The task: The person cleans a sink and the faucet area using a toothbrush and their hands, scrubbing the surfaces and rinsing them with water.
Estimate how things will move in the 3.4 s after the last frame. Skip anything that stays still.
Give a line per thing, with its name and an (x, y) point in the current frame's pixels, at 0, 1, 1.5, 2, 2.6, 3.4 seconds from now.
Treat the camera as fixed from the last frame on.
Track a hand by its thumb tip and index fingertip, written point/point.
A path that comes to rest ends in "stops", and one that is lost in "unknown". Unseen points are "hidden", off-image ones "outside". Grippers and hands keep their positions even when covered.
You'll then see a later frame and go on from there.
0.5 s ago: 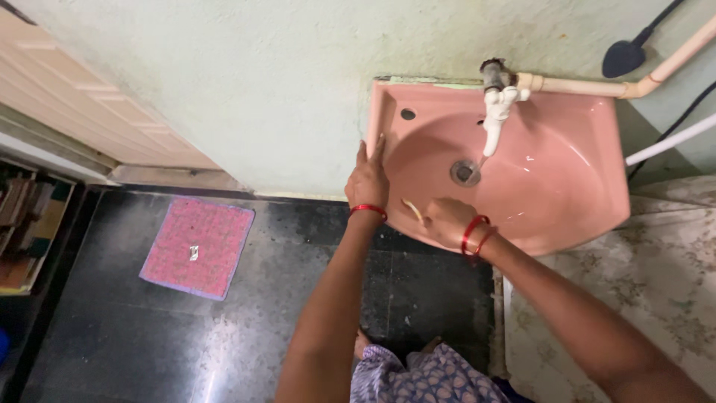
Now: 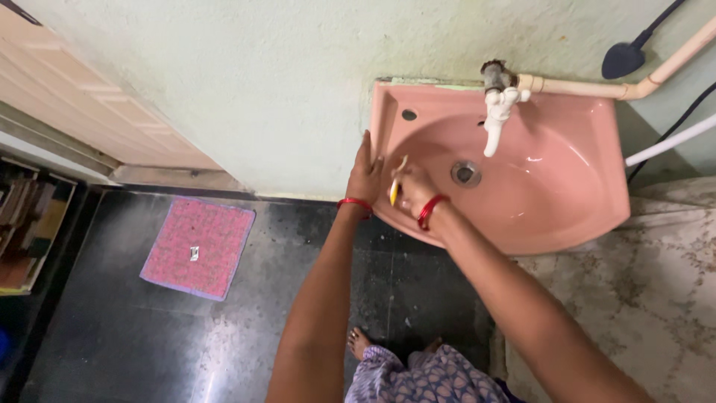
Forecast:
yellow and white toothbrush: (396, 182) (551, 184) (569, 172) (539, 131) (580, 129) (437, 128)
left hand: (380, 158)/(365, 131) (490, 115)/(484, 81) (516, 41)/(511, 82) (483, 124)/(470, 93) (402, 145)/(391, 105) (401, 150)/(392, 110)
right hand: (395, 173)/(395, 176) (569, 203)/(561, 195) (576, 198)/(575, 171) (539, 164)/(543, 134) (555, 153)/(567, 120) (453, 163)/(443, 138)

